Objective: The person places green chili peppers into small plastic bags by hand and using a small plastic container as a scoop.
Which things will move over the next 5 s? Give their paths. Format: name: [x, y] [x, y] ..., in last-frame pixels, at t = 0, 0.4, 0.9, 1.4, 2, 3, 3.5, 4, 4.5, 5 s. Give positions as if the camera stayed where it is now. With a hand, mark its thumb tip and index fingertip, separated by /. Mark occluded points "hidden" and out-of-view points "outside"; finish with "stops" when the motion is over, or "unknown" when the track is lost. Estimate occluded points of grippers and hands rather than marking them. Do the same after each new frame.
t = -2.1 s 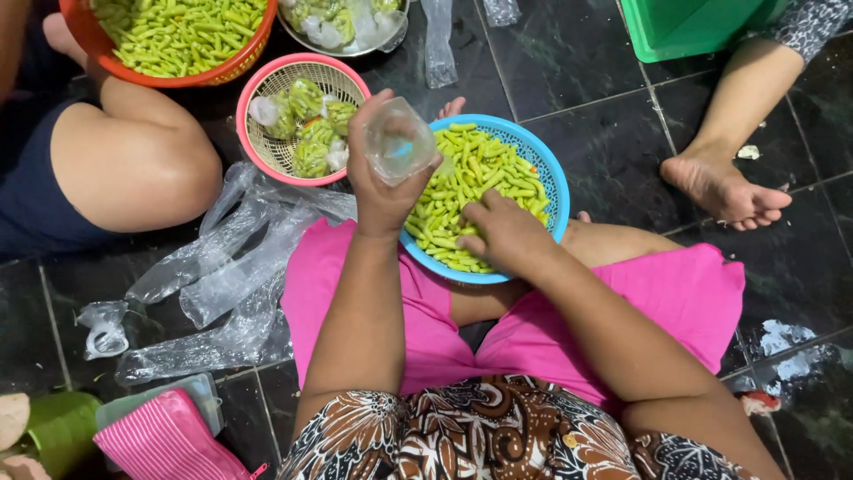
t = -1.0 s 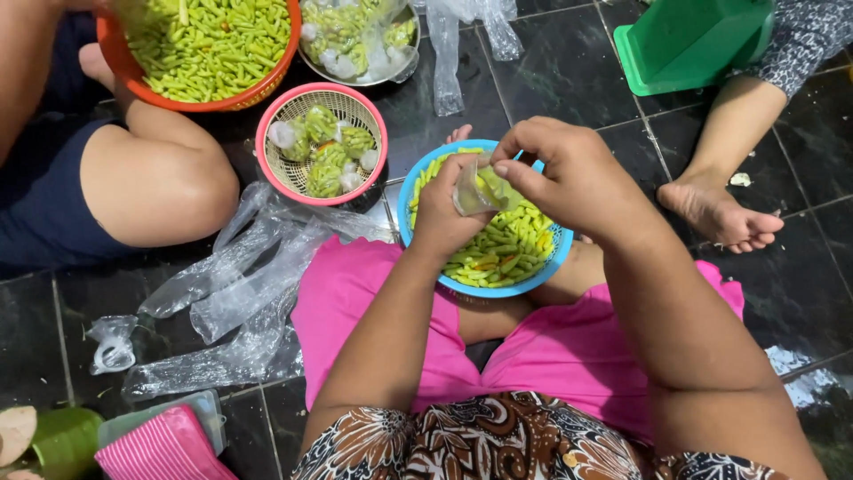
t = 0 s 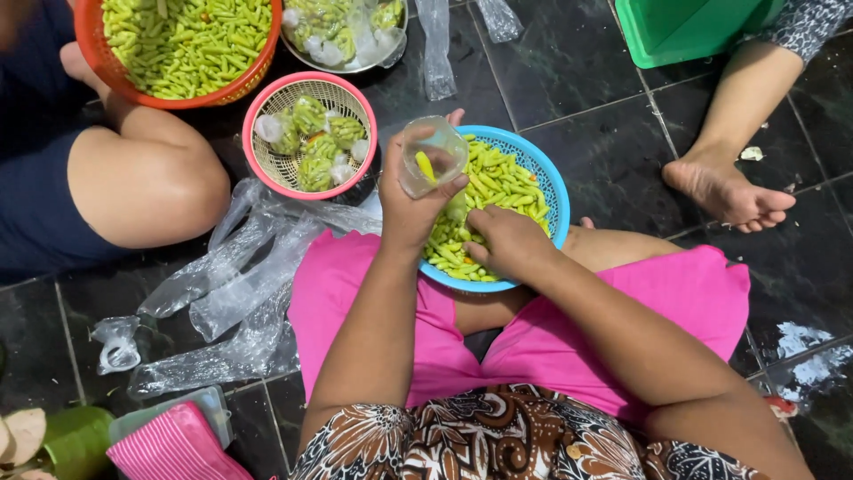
small clear plastic bag: [435, 160] [449, 165] [480, 178] [475, 172] [437, 162] [460, 161] [445, 171] [470, 176] [476, 171] [465, 176]
handful of green chilies: hidden [505, 211] [542, 140] [479, 169] [436, 157] hidden hidden hidden hidden hidden
handful of green chilies: hidden hidden hidden hidden hidden hidden [514, 210] [552, 180] [522, 140] [484, 174]
left hand: [477, 177]/[433, 129] [490, 186]/[449, 136] [498, 206]/[478, 150] [504, 202]/[474, 142] [474, 184]/[438, 129] [487, 185]/[459, 134] [485, 183]/[454, 130] [500, 195]/[476, 146] [496, 198]/[478, 148] [495, 186]/[474, 133]
right hand: [466, 248]/[478, 229] [508, 195]/[491, 186] [569, 98]/[557, 95] [507, 126]/[491, 129] [513, 164]/[500, 115] [469, 265]/[482, 244] [490, 216]/[498, 208] [571, 126]/[547, 137] [559, 97]/[549, 119] [520, 118]/[517, 150]

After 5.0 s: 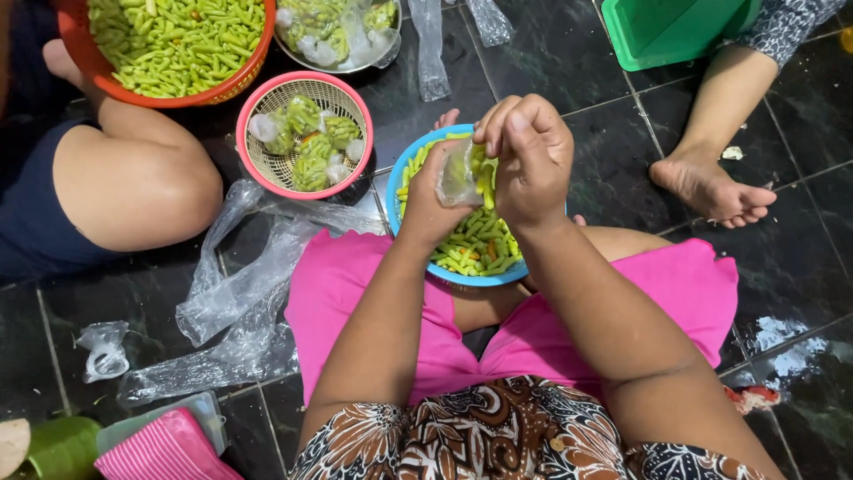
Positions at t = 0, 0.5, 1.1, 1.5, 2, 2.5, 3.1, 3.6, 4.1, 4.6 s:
small clear plastic bag: [461, 173] [461, 166] [462, 187] [519, 161] [532, 177] [546, 249] [527, 268] [436, 196] [483, 243] [480, 249]
left hand: [491, 184]/[470, 130] [489, 186]/[466, 139] [507, 209]/[471, 142] [501, 221]/[472, 132] [495, 214]/[499, 193] [522, 323]/[522, 284] [502, 312]/[497, 302] [393, 205]/[390, 217] [452, 239]/[457, 220] [478, 247]/[470, 250]
right hand: [518, 115]/[514, 147] [478, 214]/[498, 184] [474, 230]/[475, 169] [508, 177]/[512, 147] [660, 121]/[604, 105] [576, 175]/[551, 209] [562, 210]/[553, 226] [461, 278]/[455, 266] [491, 275]/[509, 230] [494, 263]/[500, 262]

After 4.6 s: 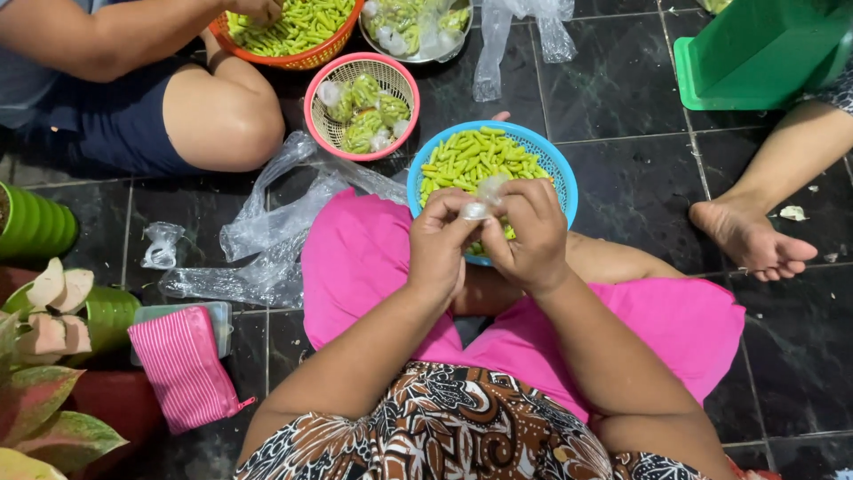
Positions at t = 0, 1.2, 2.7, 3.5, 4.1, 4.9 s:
small clear plastic bag: [482, 208] [362, 96] [359, 80] stops
small clear plastic bag: [275, 224] [275, 224] [516, 130] [472, 139] [464, 151] [478, 164]
left hand: [482, 209]/[476, 211] [347, 109]/[338, 91] [340, 154]/[337, 143] [497, 219]/[478, 201] [460, 201]/[451, 198] [443, 199]/[439, 216]
right hand: [485, 213]/[493, 217] [561, 165]/[555, 171] [621, 135]/[626, 143] [483, 212]/[491, 208] [494, 195]/[493, 181] [493, 234]/[499, 224]

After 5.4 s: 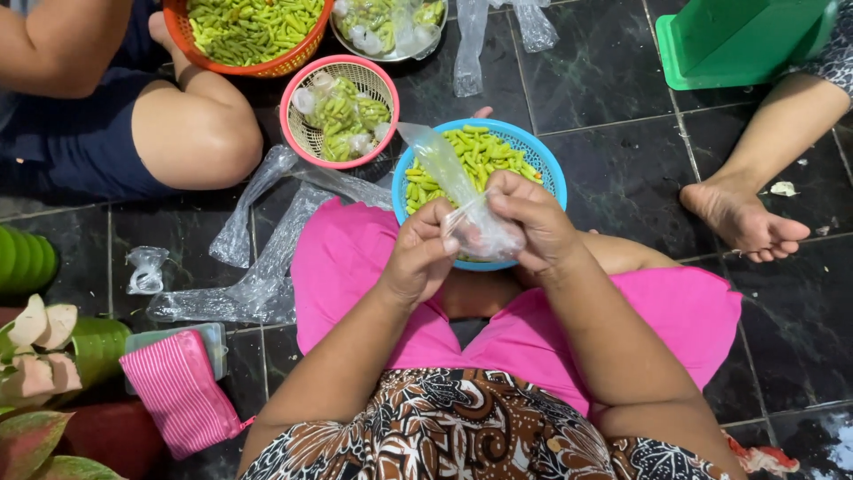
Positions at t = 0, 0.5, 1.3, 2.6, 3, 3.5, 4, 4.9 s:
small clear plastic bag: [460, 197] [445, 199] [455, 179] [473, 225] [444, 151] [379, 141] [391, 137] [448, 149]
left hand: [456, 248]/[443, 244] [432, 226]/[415, 223] [480, 238]/[453, 169] [484, 287]/[482, 150] [468, 188]/[453, 125] [419, 143]/[366, 113] [430, 144]/[381, 109] [472, 166]/[451, 127]
right hand: [499, 201]/[501, 205] [477, 243]/[483, 206] [483, 208]/[498, 220] [505, 203]/[510, 209] [539, 164]/[533, 141] [489, 172]/[483, 146] [454, 212]/[466, 193] [527, 178]/[516, 179]

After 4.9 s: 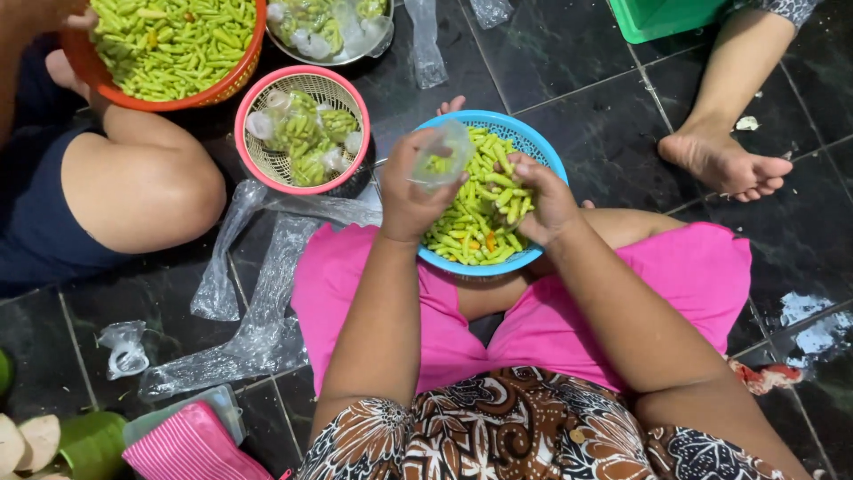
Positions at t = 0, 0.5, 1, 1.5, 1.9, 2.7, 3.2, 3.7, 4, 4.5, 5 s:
small clear plastic bag: [440, 156] [449, 162] [461, 170] [467, 175] [470, 170] [465, 177] [474, 195] [485, 202] [494, 206] [498, 200] [426, 167]
handful of green chilies: [510, 195] [516, 197] [534, 191] [510, 151] [482, 164] hidden hidden [556, 177] [537, 177] [503, 197] [420, 168]
left hand: [471, 170]/[438, 131] [490, 185]/[444, 152] [487, 174]/[455, 154] [492, 181]/[465, 148] [496, 182]/[464, 145] [508, 229]/[469, 143] [495, 220]/[464, 173] [502, 219]/[498, 174] [505, 226]/[505, 180] [509, 217]/[500, 166] [456, 168]/[432, 146]
right hand: [518, 165]/[504, 166] [520, 155]/[508, 172] [525, 156]/[530, 161] [477, 152]/[486, 150] [490, 110]/[478, 123] [514, 191]/[499, 191] [515, 188]/[503, 186] [534, 169]/[523, 146] [550, 112]/[538, 100] [530, 124]/[520, 119] [482, 210]/[478, 189]

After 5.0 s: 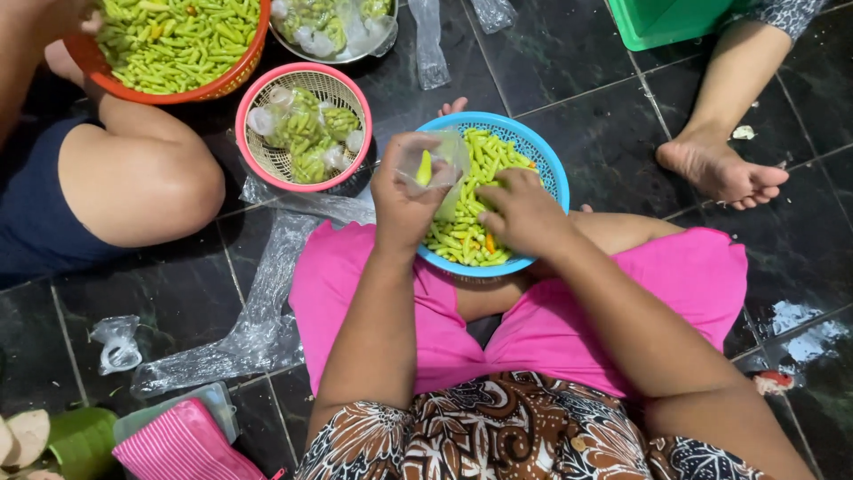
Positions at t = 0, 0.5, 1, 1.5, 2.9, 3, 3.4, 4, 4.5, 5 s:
small clear plastic bag: [432, 167] [442, 174] [452, 173] [460, 175] [476, 190] [475, 192] [478, 188] [460, 177] [465, 178] [475, 180]
handful of green chilies: hidden hidden [485, 216] [515, 194] [509, 145] [500, 154] [489, 180] hidden hidden hidden
handful of green chilies: hidden hidden hidden hidden hidden hidden hidden hidden [509, 214] [570, 155]
left hand: [461, 169]/[439, 146] [477, 199]/[449, 156] [488, 195]/[453, 141] [493, 201]/[460, 139] [497, 217]/[476, 159] [497, 217]/[476, 162] [497, 218]/[477, 158] [491, 194]/[459, 140] [497, 201]/[464, 144] [499, 214]/[477, 159]
right hand: [483, 213]/[479, 192] [458, 256]/[469, 230] [470, 229]/[474, 214] [526, 159]/[506, 163] [512, 103]/[491, 117] [497, 112]/[485, 131] [507, 117]/[492, 130] [466, 257]/[483, 238] [482, 220]/[492, 220] [601, 93]/[576, 119]

